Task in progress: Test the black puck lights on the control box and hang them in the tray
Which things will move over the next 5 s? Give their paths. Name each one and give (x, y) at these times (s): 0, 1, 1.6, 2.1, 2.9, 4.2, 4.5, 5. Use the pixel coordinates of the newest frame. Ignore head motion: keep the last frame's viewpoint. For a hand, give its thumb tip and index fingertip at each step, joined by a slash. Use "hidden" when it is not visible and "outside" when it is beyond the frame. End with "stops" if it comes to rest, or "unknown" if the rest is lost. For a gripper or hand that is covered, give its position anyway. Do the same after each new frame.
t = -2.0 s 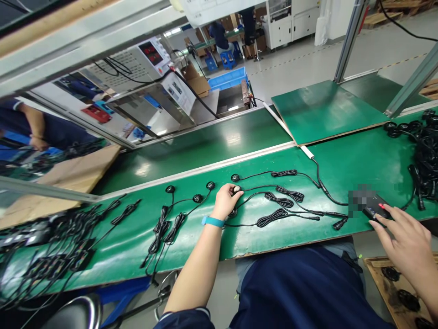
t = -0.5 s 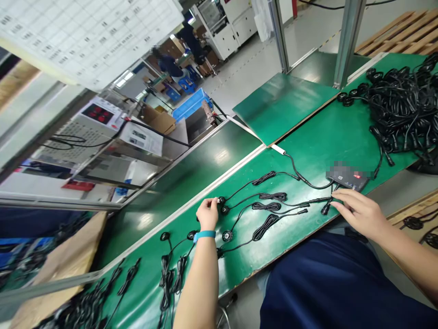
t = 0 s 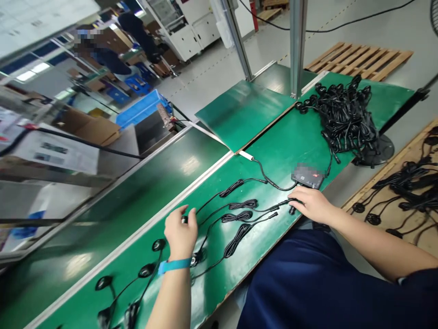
small white block: (184, 217) (192, 215) (192, 215) (192, 215) (193, 213) (188, 213) (182, 220) (182, 220)
black puck light with cable: (231, 188) (235, 194) (241, 197) stops
left hand: (198, 210)/(193, 207) (268, 190)/(269, 191) (282, 196)/(282, 198) (278, 197)/(276, 190) (201, 212)/(195, 209) (186, 212)/(190, 215) (180, 218)/(181, 219) (275, 201)/(277, 193)
right hand: (292, 202)/(288, 199) (290, 193)/(286, 192) (291, 197)/(284, 193) (296, 197)/(290, 193) (317, 194)/(317, 185) (308, 198)/(305, 189) (298, 198)/(294, 190) (289, 192)/(292, 192)

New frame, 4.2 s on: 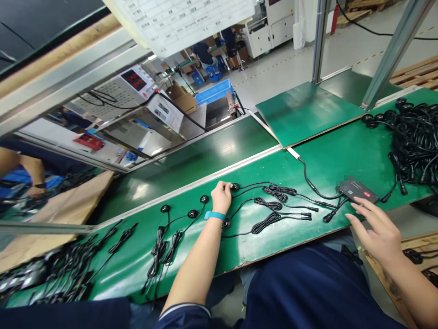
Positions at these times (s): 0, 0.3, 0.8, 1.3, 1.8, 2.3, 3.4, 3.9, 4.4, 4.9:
black puck light with cable: (281, 189) (281, 189) (281, 189) (281, 189) (281, 189) (269, 194) hidden hidden hidden hidden
left hand: (229, 184)/(230, 187) (223, 187)/(223, 188) (309, 205)/(313, 199) (310, 205)/(311, 201) (304, 201)/(308, 197) (254, 234)/(261, 243) unknown
right hand: (350, 216)/(350, 205) (337, 211)/(335, 202) (330, 201)/(332, 203) (333, 198)/(339, 206) (334, 199)/(336, 191) (279, 214)/(271, 203) unknown

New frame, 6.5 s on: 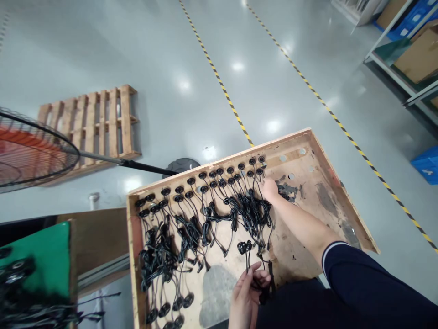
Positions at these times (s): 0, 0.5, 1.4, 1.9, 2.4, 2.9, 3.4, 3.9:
bunch of four black puck lights: (259, 274) (282, 258) (292, 242) (274, 242) (277, 266) (268, 268) (287, 259) (300, 247)
left hand: (252, 269)/(259, 265) (277, 245)/(282, 248) (263, 248)/(268, 250) (258, 253)/(267, 253) (260, 269)/(270, 273) (258, 267)/(268, 271) (274, 246)/(280, 250) (297, 239)/(285, 225)
right hand: (260, 183)/(262, 183) (269, 239)/(274, 243) (295, 217)/(295, 221) (273, 222)/(274, 229) (299, 214)/(297, 220) (270, 165)/(274, 167) (271, 206)/(276, 211) (280, 192)/(280, 195)

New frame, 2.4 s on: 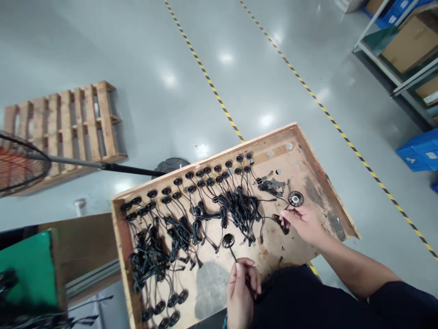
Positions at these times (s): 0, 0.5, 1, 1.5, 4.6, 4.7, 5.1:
bunch of four black puck lights: (238, 263) (240, 264) (255, 254) (272, 241) (260, 209) (252, 213) outside
left hand: (242, 263)/(252, 266) (243, 261)/(254, 264) (257, 240)/(264, 243) (280, 233)/(271, 219) unknown
right hand: (279, 209)/(279, 214) (257, 162)/(261, 163) (257, 202)/(263, 207) (266, 188)/(266, 191) (256, 174)/(262, 176) (249, 176)/(256, 176) outside

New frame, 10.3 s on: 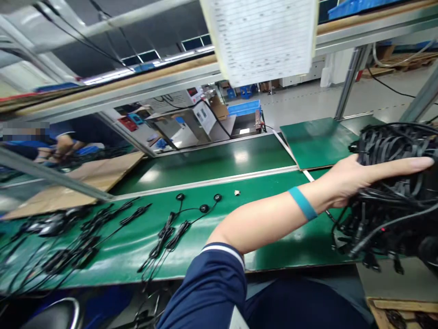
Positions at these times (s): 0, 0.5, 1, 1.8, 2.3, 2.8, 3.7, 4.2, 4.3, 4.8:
small white block: (237, 193) (237, 193) (237, 193) (242, 188) (267, 190) (268, 190) stops
large pile of black puck lights: (393, 192) (186, 203) (169, 231) (187, 230) (180, 227) stops
small bunch of black puck lights: hidden hidden hidden hidden hidden (209, 218) (228, 215) (259, 237) (259, 238) (280, 226)
left hand: (422, 166)/outside (189, 183)/(197, 183) (169, 220)/(175, 223) (173, 228)/(165, 232) (225, 212)/(220, 213) (215, 206)/(213, 209) (214, 184)/(214, 191) (239, 213)/(240, 218) (237, 216)/(240, 219) (245, 243)/(249, 242)

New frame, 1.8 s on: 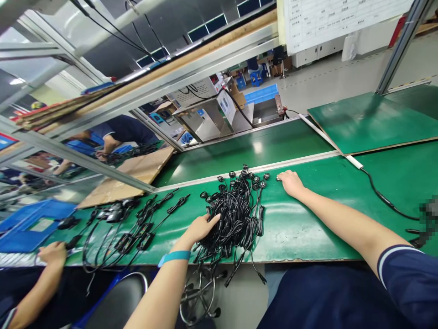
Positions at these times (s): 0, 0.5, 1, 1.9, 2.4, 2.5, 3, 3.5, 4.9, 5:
small white block: (279, 177) (307, 179) (309, 178) (313, 177) stops
small bunch of black puck lights: hidden hidden (253, 207) (286, 204) (313, 227) (314, 228) (334, 216) (330, 217) (334, 218) (334, 217)
left hand: (220, 215)/(212, 219) (265, 201)/(260, 202) (257, 195)/(255, 198) (265, 172)/(267, 180) (283, 202)/(287, 207) (282, 206)/(287, 209) (298, 232)/(300, 232) (295, 226)/(292, 219) (286, 218)/(282, 216) (288, 218)/(282, 215)
right hand: (283, 180)/(278, 179) (307, 182)/(305, 180) (312, 185)/(311, 175) (292, 227)/(282, 215) (322, 239)/(317, 234) (321, 246)/(313, 236) (346, 218)/(342, 214) (351, 216)/(346, 215) (341, 198)/(336, 194) (346, 204)/(339, 201)

